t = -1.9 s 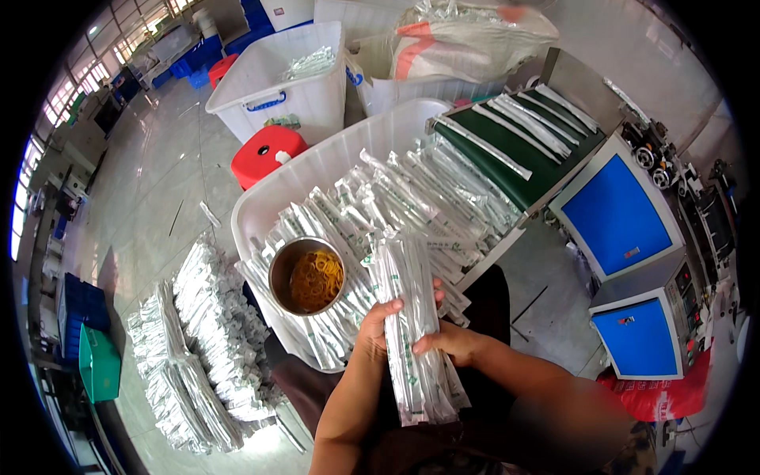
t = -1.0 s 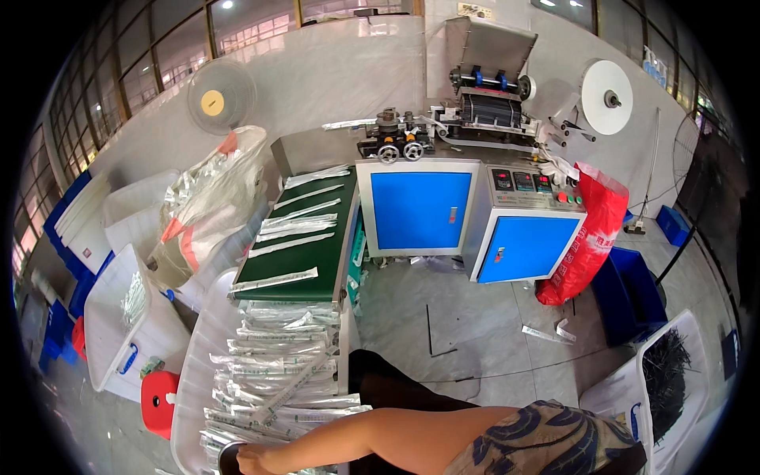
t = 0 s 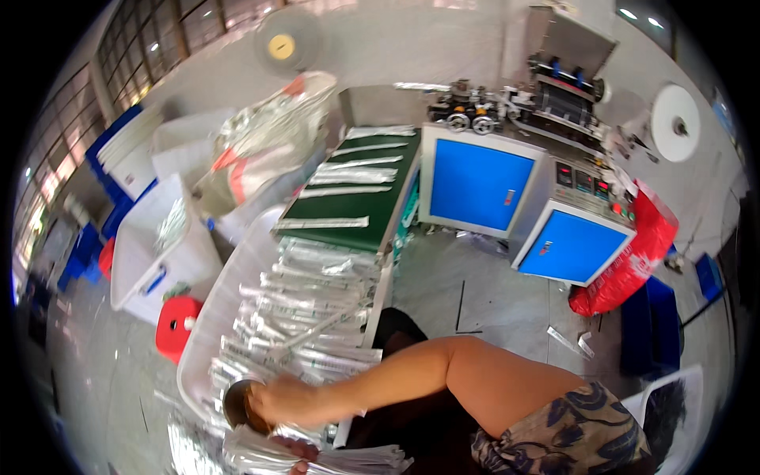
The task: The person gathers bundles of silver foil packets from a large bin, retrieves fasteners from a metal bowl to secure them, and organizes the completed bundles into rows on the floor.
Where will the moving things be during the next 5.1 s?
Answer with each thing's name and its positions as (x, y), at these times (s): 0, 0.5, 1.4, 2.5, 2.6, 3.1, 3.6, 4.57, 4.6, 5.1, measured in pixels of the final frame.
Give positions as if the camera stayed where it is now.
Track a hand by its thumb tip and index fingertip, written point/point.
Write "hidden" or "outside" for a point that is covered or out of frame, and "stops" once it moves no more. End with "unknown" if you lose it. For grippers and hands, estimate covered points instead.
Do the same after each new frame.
bundle of silver foil packets: (311, 457) (318, 453) (304, 471) outside outside stops
bundle of silver foil packets: hidden hidden hidden hidden hidden hidden hidden (302, 329) (299, 333) (317, 293)
left hand: (293, 457)/(284, 441) (331, 465)/(326, 431) outside/(315, 461) outside outside outside/(315, 474) outside/(316, 470) (333, 455)/(318, 445) (338, 445)/(322, 432) (322, 346)/(305, 335)
right hand: (267, 411)/(265, 401) (291, 422)/(259, 400) outside/(268, 458) (319, 308)/(318, 284) (312, 319)/(308, 293) (342, 311)/(330, 300) (310, 320)/(318, 300) (303, 347)/(298, 320) (304, 342)/(303, 317) (321, 309)/(318, 294)

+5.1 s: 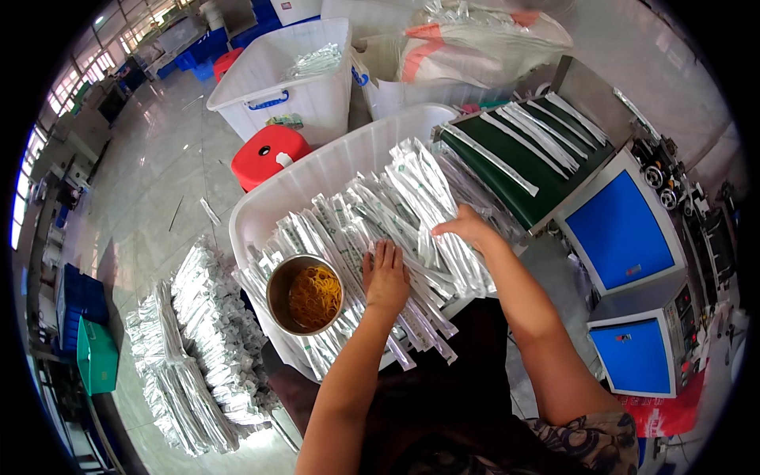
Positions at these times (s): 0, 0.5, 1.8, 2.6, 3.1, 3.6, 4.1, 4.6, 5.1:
bundle of silver foil packets: (439, 216) (418, 223) (366, 405) (378, 408) (371, 413) (275, 419) (287, 410) (312, 389) (318, 426)
left hand: (408, 269)/(399, 247) (406, 266)/(399, 246) (377, 378)/(415, 343) (402, 351)/(417, 346) (419, 390)/(417, 356) (307, 419)/(302, 391) (310, 401)/(300, 378) (344, 373)/(339, 346) (350, 420)/(363, 380)
right hand: (434, 235)/(437, 216) (419, 226)/(425, 208) (358, 371)/(334, 335) (363, 389)/(350, 374) (366, 355)/(362, 340) (301, 305)/(294, 292) (322, 279)/(322, 278) (342, 332)/(330, 317) (357, 358)/(337, 343)

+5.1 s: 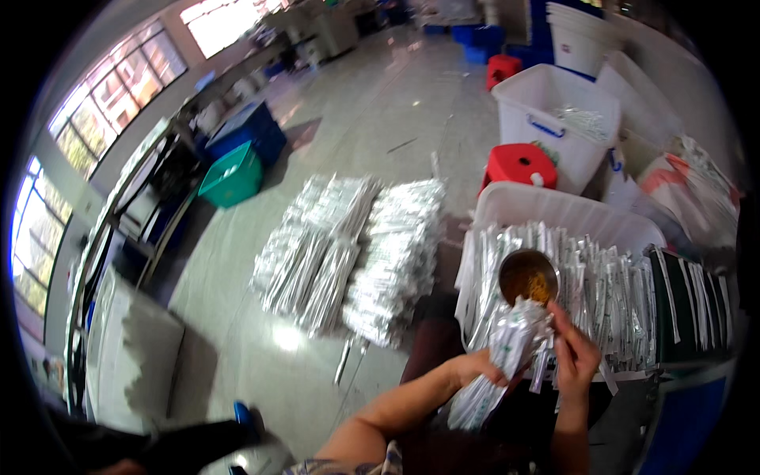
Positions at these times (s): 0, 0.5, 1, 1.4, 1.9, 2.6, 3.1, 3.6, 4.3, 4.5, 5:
bundle of silver foil packets: (499, 366) (519, 371) (511, 399) (485, 343) (355, 272) (364, 280) stops
bundle of silver foil packets: hidden hidden hidden hidden hidden hidden (611, 306) (638, 301) (590, 311) (597, 318) (557, 364)
left hand: (501, 384)/(528, 366) (523, 388)/(554, 357) (539, 399)/(568, 365) (489, 381)/(484, 341) (357, 283)/(347, 270) (473, 377)/(473, 349) (474, 373)/(479, 354) (576, 361)/(578, 349) (598, 302)/(597, 303) (602, 319)/(617, 311) (564, 361)/(581, 360)
right hand: (564, 341)/(565, 319) (584, 327)/(577, 295) (550, 375)/(546, 331) (486, 360)/(493, 327) (562, 363)/(566, 349) (600, 321)/(628, 311) (599, 317)/(620, 307) (636, 305)/(648, 288) (611, 312)/(619, 302) (637, 271)/(638, 256) (593, 305)/(591, 281)

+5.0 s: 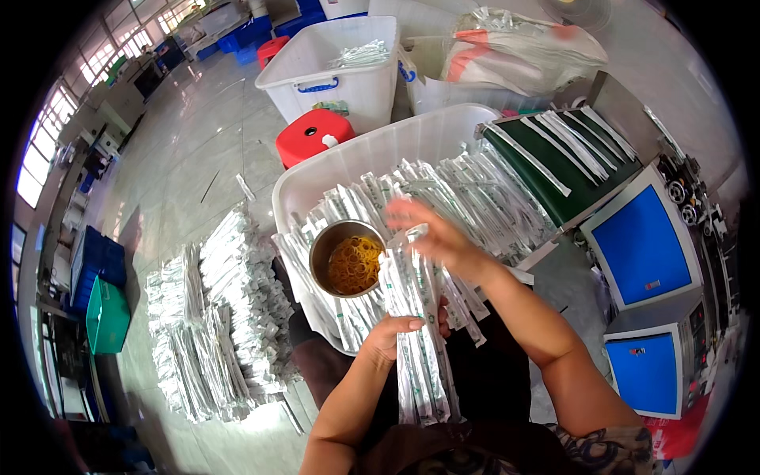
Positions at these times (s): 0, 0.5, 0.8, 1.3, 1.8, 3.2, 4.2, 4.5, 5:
bundle of silver foil packets: (418, 327) (396, 330) (374, 346) (365, 351) (368, 342) (351, 346) (365, 365) (405, 375) (392, 365)
small handful of silver foil packets: hidden hidden (423, 357) (420, 271) (441, 256) hidden hidden hidden hidden
left hand: (418, 324)/(446, 300) (403, 334)/(408, 298) (373, 342)/(386, 290) (337, 330)/(347, 303) (363, 334)/(372, 293) (364, 338)/(355, 307) (365, 375)/(390, 341) (421, 389)/(440, 353) (424, 408)/(418, 367)
right hand: (407, 254)/(391, 228) (401, 312)/(414, 260) (396, 364)/(404, 341) (407, 283)/(410, 286) (390, 394)/(365, 369) (359, 285)/(357, 281) (439, 336)/(444, 343) (412, 354)/(382, 284) (385, 373)/(357, 330)

